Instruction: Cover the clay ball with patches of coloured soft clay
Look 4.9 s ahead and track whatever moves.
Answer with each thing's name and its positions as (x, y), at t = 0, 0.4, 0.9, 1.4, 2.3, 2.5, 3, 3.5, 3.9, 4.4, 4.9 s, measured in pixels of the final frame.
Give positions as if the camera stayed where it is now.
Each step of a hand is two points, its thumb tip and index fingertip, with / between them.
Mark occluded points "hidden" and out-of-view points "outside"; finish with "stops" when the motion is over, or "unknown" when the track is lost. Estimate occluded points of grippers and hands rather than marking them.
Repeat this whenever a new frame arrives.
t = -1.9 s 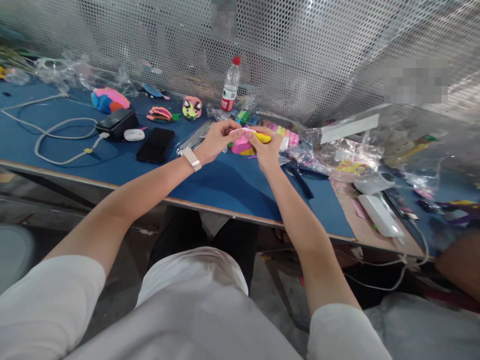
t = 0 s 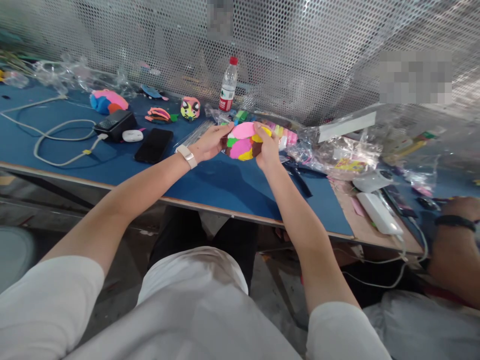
left hand: (239, 121)/(235, 135) (239, 127)/(235, 136) (241, 130)/(237, 134) (246, 140)/(236, 144) (246, 144)/(232, 145) (246, 136)/(229, 145) (248, 143)/(232, 147) (248, 146)/(232, 150) (247, 146)/(233, 150) (248, 141)/(231, 148) unknown
right hand: (259, 121)/(251, 127) (259, 122)/(250, 126) (259, 121)/(254, 128) (248, 125)/(250, 128) (240, 133)/(247, 131) (238, 139)/(245, 130) (241, 132)/(248, 131) (237, 136)/(249, 136) (238, 138)/(249, 136) (238, 139)/(248, 135) (237, 144)/(246, 135)

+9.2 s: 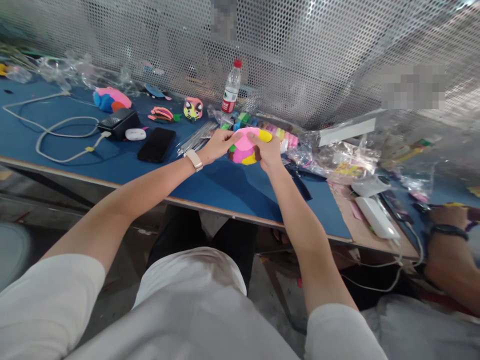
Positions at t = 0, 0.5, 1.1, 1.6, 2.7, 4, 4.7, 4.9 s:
multicoloured clay ball: (246, 146) (248, 144) (247, 144) (246, 145) (244, 149) (245, 151) (239, 183) (238, 186)
left hand: (247, 130)/(230, 146) (240, 124)/(241, 142) (243, 129)/(239, 138) (244, 130)/(245, 130) (247, 133)/(243, 137) (230, 117)/(233, 142) (219, 139)/(221, 138) (219, 137)/(220, 137)
right hand: (248, 126)/(256, 136) (254, 128)/(260, 135) (249, 128)/(258, 132) (249, 129)/(257, 132) (244, 130)/(251, 137) (244, 139)/(248, 138) (222, 163)/(226, 149) (211, 171)/(226, 149)

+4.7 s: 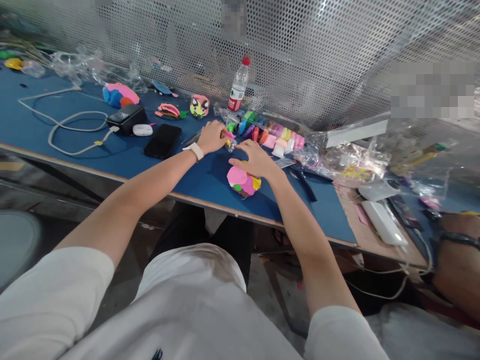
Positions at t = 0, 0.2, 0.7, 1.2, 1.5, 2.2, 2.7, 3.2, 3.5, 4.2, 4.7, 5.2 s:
purple clay packet: (250, 131) (250, 131) (250, 131) (250, 131) (250, 131) (250, 131) (250, 131) (250, 131) (250, 131) (250, 131) (250, 126) (249, 118)
left hand: (225, 137)/(226, 135) (224, 135)/(225, 134) (225, 130)/(227, 131) (238, 128)/(245, 117) (258, 188)/(269, 179) (261, 189)/(274, 178) (259, 199)/(271, 188) (261, 209)/(274, 195) (261, 209)/(274, 194) (262, 210)/(275, 195) (263, 211)/(274, 200) (241, 131)/(244, 114)
right hand: (227, 161)/(231, 147) (215, 169)/(230, 147) (213, 163)/(228, 145) (232, 160)/(230, 148) (293, 140)/(277, 131) (292, 155)/(275, 149) (328, 105)/(310, 112) (279, 142)/(283, 134) (276, 142)/(275, 138) (262, 140)/(259, 138) (251, 132)/(249, 133) (258, 117)/(257, 123)

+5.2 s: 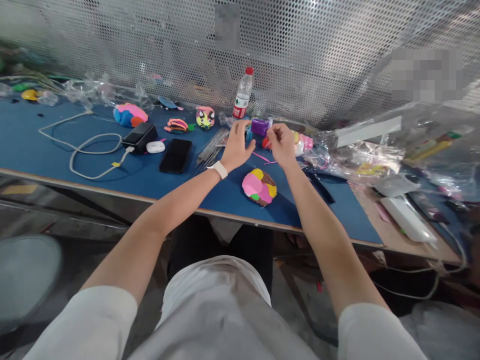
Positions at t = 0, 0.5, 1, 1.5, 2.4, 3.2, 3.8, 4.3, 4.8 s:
purple clay packet: (259, 127) (253, 134) (253, 137) (250, 146) (251, 149) (255, 151) (251, 153) (252, 155) (256, 157)
left hand: (252, 140)/(253, 124) (254, 129)/(249, 131) (253, 133)/(248, 132) (250, 149)/(250, 148) (253, 152)/(248, 152) (250, 150)/(248, 155) (251, 154)/(249, 155) (251, 154)/(248, 159) (258, 156)/(251, 160)
right hand: (269, 126)/(266, 131) (261, 137)/(259, 145) (262, 138)/(260, 146) (255, 140)/(256, 150) (253, 139)/(255, 154) (248, 146)/(255, 153) (250, 149)/(255, 154) stops

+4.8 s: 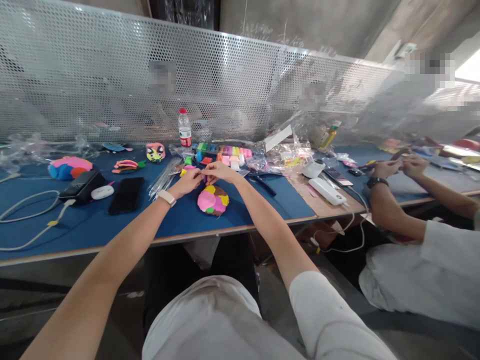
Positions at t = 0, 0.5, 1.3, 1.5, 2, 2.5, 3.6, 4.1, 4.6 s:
purple clay packet: (204, 177) (202, 175) (200, 170) (199, 166) (193, 165) (195, 170) (193, 174) (189, 170) (192, 176)
left hand: (207, 175)/(202, 180) (202, 176)/(199, 179) (196, 172)/(194, 174) (201, 173)/(199, 164) (200, 166)/(199, 164) (194, 161)/(196, 175) (194, 158)/(186, 174) (187, 157)/(179, 171) (196, 168)/(186, 178)
right hand: (196, 173)/(205, 176) (203, 173)/(207, 178) (205, 173)/(209, 173) (205, 168)/(208, 169) (206, 168)/(201, 163) (200, 178)/(192, 164) (194, 173)/(197, 177) (211, 153)/(217, 159) (210, 158)/(213, 164)

